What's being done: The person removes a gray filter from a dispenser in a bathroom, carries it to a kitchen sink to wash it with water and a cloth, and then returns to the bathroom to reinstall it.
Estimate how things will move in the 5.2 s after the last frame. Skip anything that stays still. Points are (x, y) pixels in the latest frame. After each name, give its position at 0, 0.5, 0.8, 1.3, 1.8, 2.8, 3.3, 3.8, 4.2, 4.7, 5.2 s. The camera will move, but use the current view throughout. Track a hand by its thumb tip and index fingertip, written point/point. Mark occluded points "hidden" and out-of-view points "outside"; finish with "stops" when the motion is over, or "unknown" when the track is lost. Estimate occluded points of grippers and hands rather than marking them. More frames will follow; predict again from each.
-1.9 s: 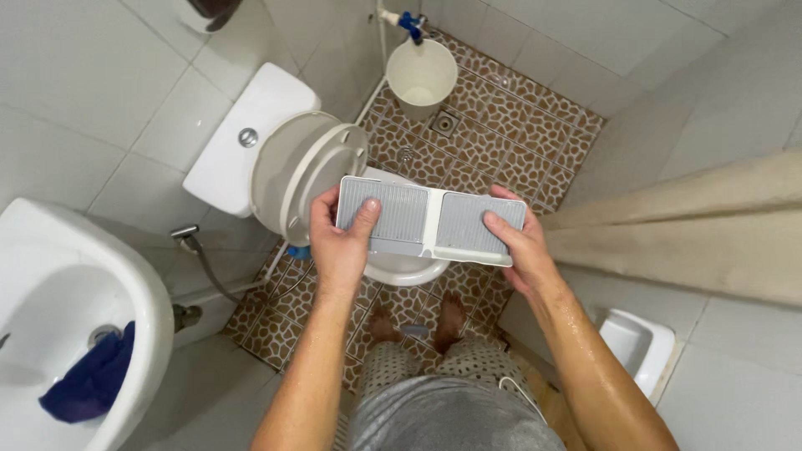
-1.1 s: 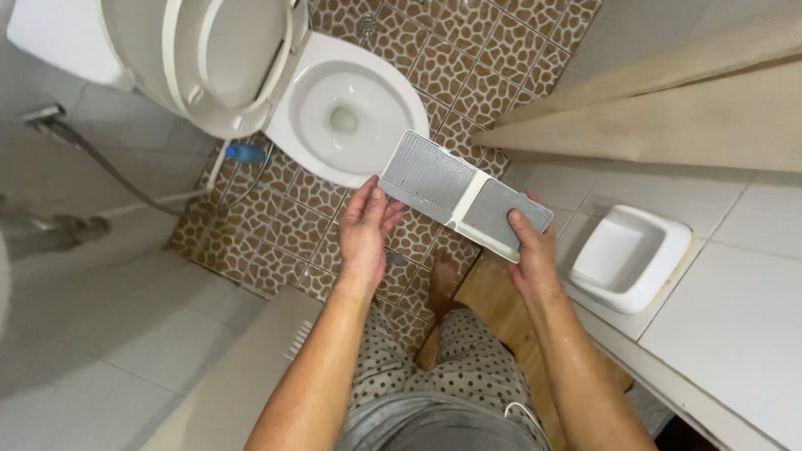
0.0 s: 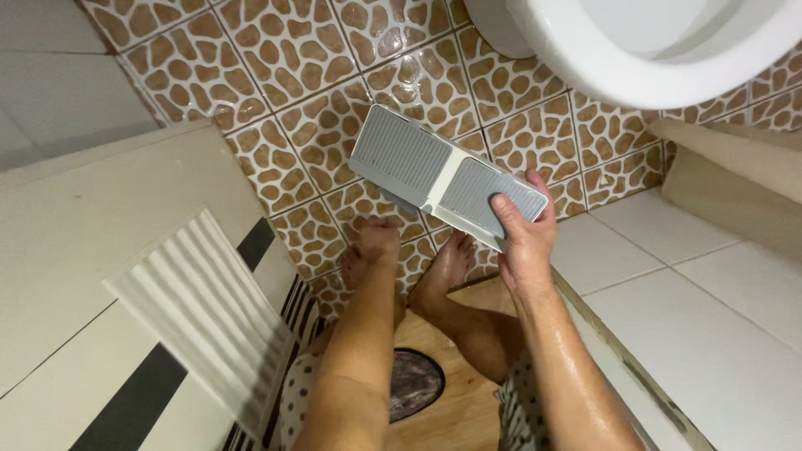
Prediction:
white soap holder with gray ribbed lids: (446, 178) (444, 183) (459, 209) (415, 149) (399, 169) hidden hidden hidden hidden hidden hidden
small gray plastic tray: (399, 200) (391, 203) (345, 206) (335, 206) (292, 209) hidden hidden hidden hidden hidden hidden
left hand: (394, 213)/(379, 218) (391, 205)/(377, 214) (354, 230)/(339, 229) (351, 214)/(329, 220) (319, 214)/(305, 208) unknown
right hand: (499, 201)/(529, 175) (491, 201)/(519, 180) (533, 227)/(553, 199) (467, 156)/(488, 137) (456, 170)/(482, 147) unknown

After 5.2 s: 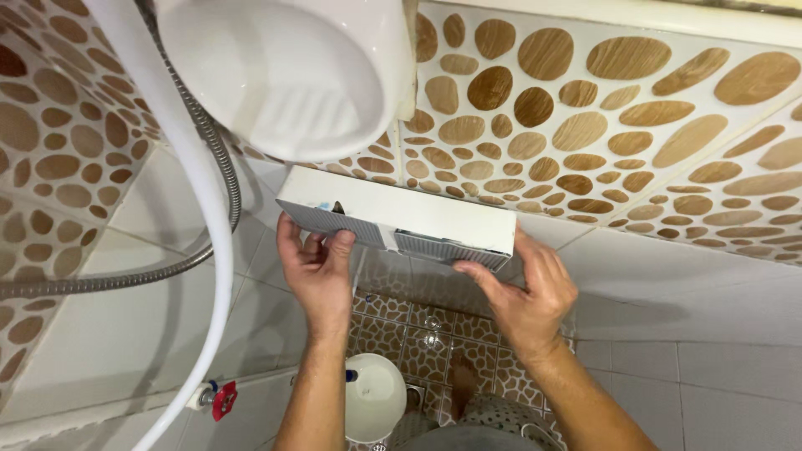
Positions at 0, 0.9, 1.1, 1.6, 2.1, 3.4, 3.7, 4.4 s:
white soap holder with gray ribbed lids: (395, 219) (427, 209) (432, 205) (406, 145) stops
left hand: (351, 232)/(292, 205) (361, 232)/(314, 206) (360, 225)/(298, 189) (363, 279)/(331, 254) outside outside outside outside
right hand: (462, 265)/(510, 228) (466, 260)/(510, 234) (460, 261)/(522, 228) (415, 297)/(446, 272) outside/(339, 432) outside outside outside

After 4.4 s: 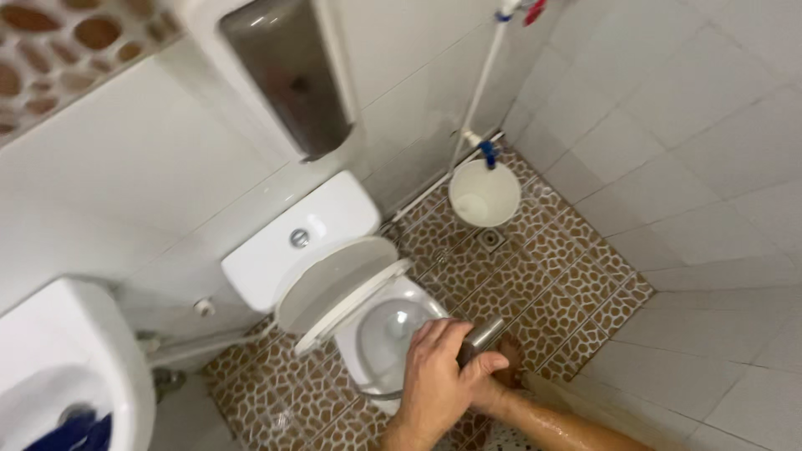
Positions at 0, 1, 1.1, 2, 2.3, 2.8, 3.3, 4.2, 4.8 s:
chrome bidet sprayer: (477, 341) (670, 255) (666, 267) (584, 420) (536, 437) outside outside (518, 414) (513, 425)
left hand: (502, 361)/(470, 332) (663, 277)/(645, 250) (659, 286)/(644, 262) (570, 436)/(576, 392) outside/(536, 404) outside outside (513, 435)/(516, 390) (531, 345)/(527, 366)
right hand: (435, 374)/(432, 365) (705, 119)/(668, 119) (705, 123)/(672, 123) (635, 268)/(627, 252) (606, 326)/(619, 306) (606, 342)/(621, 320) (600, 348)/(616, 325) (578, 330)/(541, 296) (563, 422)/(503, 394)

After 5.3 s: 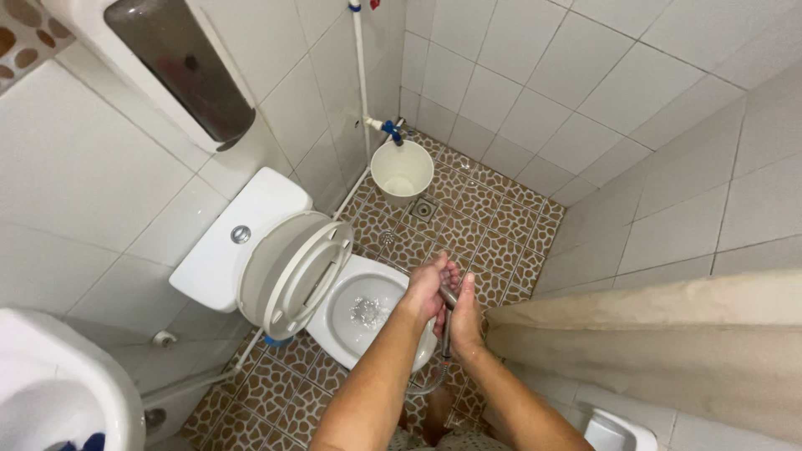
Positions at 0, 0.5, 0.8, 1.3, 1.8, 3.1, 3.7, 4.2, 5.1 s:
chrome bidet sprayer: (447, 302) (447, 313) (347, 373) (239, 399) (195, 356) (160, 341) hidden hidden hidden
left hand: (442, 252)/(450, 263) (433, 303)/(429, 287) (359, 394)/(328, 385) (230, 397)/(219, 392) (193, 356)/(190, 352) (309, 376)/(302, 383) (440, 391)/(431, 389) outside outside
right hand: (474, 275)/(440, 294) (456, 289)/(441, 307) (350, 338)/(339, 355) (250, 388)/(237, 396) (215, 354)/(207, 352) (294, 363)/(299, 367) (445, 406)/(470, 385) outside outside

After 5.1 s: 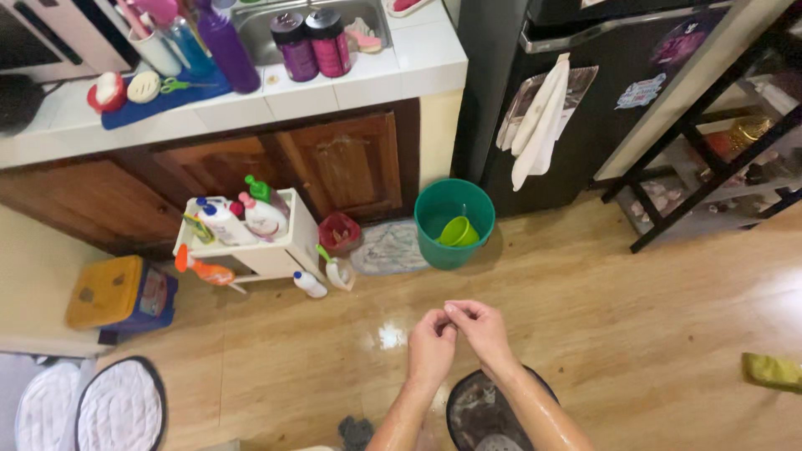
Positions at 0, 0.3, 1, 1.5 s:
left hand: (452, 322)/(454, 316) (448, 219)/(449, 217) (394, 25)/(392, 32) (392, 22)/(389, 24)
right hand: (450, 309)/(447, 307) (449, 217)/(445, 218) (437, 83)/(438, 84) (418, 55)/(419, 56)

